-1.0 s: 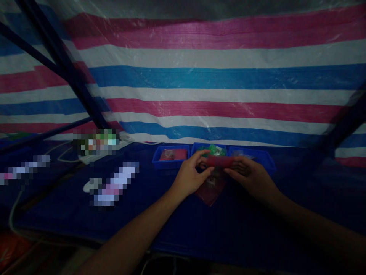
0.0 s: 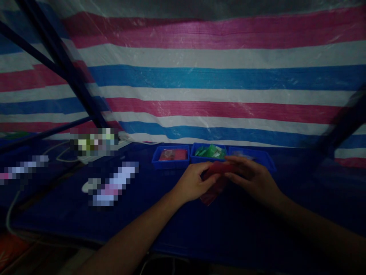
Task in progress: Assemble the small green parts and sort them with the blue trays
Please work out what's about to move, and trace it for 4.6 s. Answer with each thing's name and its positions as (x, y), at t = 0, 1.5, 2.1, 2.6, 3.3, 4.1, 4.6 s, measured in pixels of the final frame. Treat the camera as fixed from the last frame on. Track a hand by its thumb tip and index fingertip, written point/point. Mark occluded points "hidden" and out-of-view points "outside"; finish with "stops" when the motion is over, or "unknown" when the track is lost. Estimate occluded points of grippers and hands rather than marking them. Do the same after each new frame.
red plastic parts bag: (219, 168) (206, 167) (178, 148) (177, 150) (177, 153) (178, 154) (173, 155)
left hand: (220, 176)/(222, 172) (214, 166)/(214, 169) (175, 149)/(172, 146) (189, 159)/(186, 151) (192, 166)/(184, 153) (192, 167)/(182, 152) (206, 169)/(210, 163)
right hand: (228, 175)/(226, 160) (238, 170)/(229, 176) (233, 171)/(228, 179) (221, 196)/(213, 185) (222, 196)/(214, 193) (223, 203)/(213, 193) (225, 197)/(220, 199)

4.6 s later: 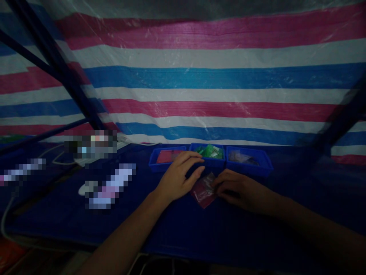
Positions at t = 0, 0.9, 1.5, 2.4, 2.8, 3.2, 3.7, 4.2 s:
red plastic parts bag: (205, 190) (215, 168) (216, 168) (219, 171) (216, 170) (213, 170) (217, 168) (188, 142)
left hand: (202, 170)/(207, 164) (214, 176)/(211, 164) (210, 172)/(209, 172) (208, 172)/(207, 167) (216, 181)/(217, 175) (214, 176)/(218, 173) (217, 183)/(215, 175) (181, 149)/(173, 141)
right hand: (222, 197)/(217, 199) (224, 171)/(222, 169) (223, 173)/(221, 171) (223, 174)/(227, 173) (222, 189)/(216, 178) (228, 172)/(233, 164) (228, 170)/(227, 170) (229, 164)/(227, 173)

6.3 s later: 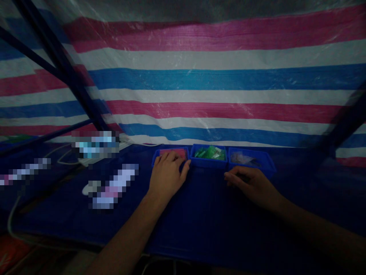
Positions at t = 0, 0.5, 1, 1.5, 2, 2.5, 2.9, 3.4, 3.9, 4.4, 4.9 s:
blue plastic tray: (252, 160) (252, 160) (250, 160) (256, 147) (238, 166) (229, 176) (232, 173) (236, 170) (234, 171) (233, 171) (231, 171)
clear bags of gray parts: (244, 159) (244, 159) (244, 159) (249, 144) (226, 163) (223, 174) (223, 173) hidden hidden hidden hidden
left hand: (190, 163)/(186, 162) (189, 161)/(184, 156) (195, 174)/(186, 154) (193, 169)/(187, 155) (204, 181)/(205, 181) (199, 184)/(196, 180) (206, 190)/(210, 172) (214, 196)/(234, 171) (235, 217)/(233, 174) (233, 208)/(235, 183) (234, 210)/(233, 189)
right hand: (226, 175)/(228, 185) (226, 178)/(229, 186) (246, 171)/(247, 142) (258, 158)/(261, 131) (245, 180)/(242, 143) (237, 187)/(241, 145) (237, 183)/(250, 141) (233, 180)/(246, 139) (227, 186)/(242, 141) (226, 186)/(237, 143) (227, 186)/(237, 143)

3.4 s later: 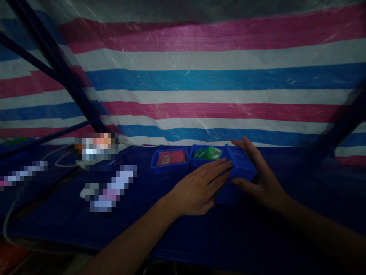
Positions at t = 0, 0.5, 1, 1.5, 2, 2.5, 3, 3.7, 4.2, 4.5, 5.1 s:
blue plastic tray: (236, 173) (234, 173) (233, 173) (231, 173) (232, 173) (235, 173) (251, 169) (242, 179) (240, 176) (253, 173) (271, 154)
clear bags of gray parts: hidden hidden hidden hidden hidden hidden (207, 196) (211, 197) (214, 201) (214, 199) (211, 192)
left hand: (214, 197)/(234, 172) (235, 219)/(233, 175) (234, 209)/(235, 184) (234, 212)/(233, 190) (233, 211)/(233, 188) (231, 213)/(225, 191) (223, 205)/(215, 195) (222, 205)/(233, 183) (227, 214)/(231, 199) (226, 211)/(230, 196) (222, 207)/(224, 192)
right hand: (233, 182)/(245, 140) (227, 187)/(242, 141) (226, 188)/(237, 144) (227, 187)/(237, 143) (226, 188)/(232, 144) (228, 188)/(235, 143) (254, 170)/(252, 132) (244, 184)/(245, 138) (241, 187)/(245, 141) (254, 178)/(252, 136) (273, 146)/(275, 123)

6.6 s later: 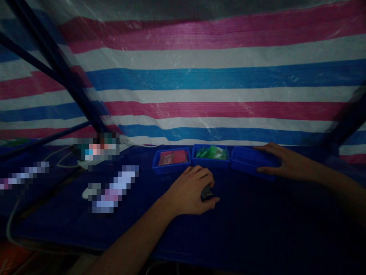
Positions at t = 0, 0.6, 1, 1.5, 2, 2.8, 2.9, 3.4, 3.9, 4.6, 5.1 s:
blue plastic tray: (210, 156) (210, 156) (212, 157) (211, 151) (230, 156) (244, 169) (244, 169) (248, 168) (251, 170) (245, 169) (240, 168)
clear bags of gray parts: (207, 192) (189, 181) stops
green bags of small parts: (212, 153) (212, 153) (215, 153) (214, 148) (232, 152) (237, 168) (237, 169) (236, 172) (236, 177) (228, 192) (227, 192)
left hand: (219, 204)/(214, 190) (210, 168)/(214, 158) (203, 164)/(208, 159) (204, 158)/(210, 157) (214, 167)/(222, 168) (220, 185)/(229, 175) (221, 187)/(228, 175) (220, 185)/(223, 179) (225, 190)/(233, 178) (245, 214)/(245, 180) (246, 219)/(246, 179)
right hand: (260, 169)/(253, 148) (257, 158)/(251, 145) (252, 164)/(249, 148) (253, 159)/(250, 147) (249, 175)/(255, 134) (256, 172)/(255, 136) unknown

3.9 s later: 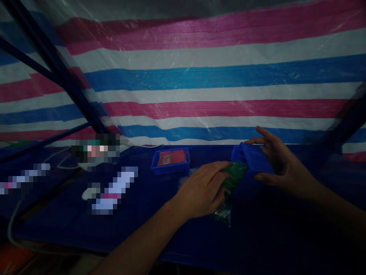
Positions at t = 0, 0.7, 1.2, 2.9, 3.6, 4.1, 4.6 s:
blue plastic tray: (250, 170) (244, 169) (240, 168) hidden (252, 150) (220, 137) (212, 149)
green bags of small parts: (234, 177) (227, 193) (226, 193) (235, 190) (231, 189) stops
left hand: (225, 190)/(233, 178) (245, 214)/(245, 180) (246, 220)/(246, 179) (249, 218)/(244, 180) (231, 182)/(240, 168) (206, 161)/(212, 154) (199, 161)/(205, 157)
right hand: (255, 176)/(259, 129) (243, 180)/(252, 131) (236, 182)/(243, 136) unknown

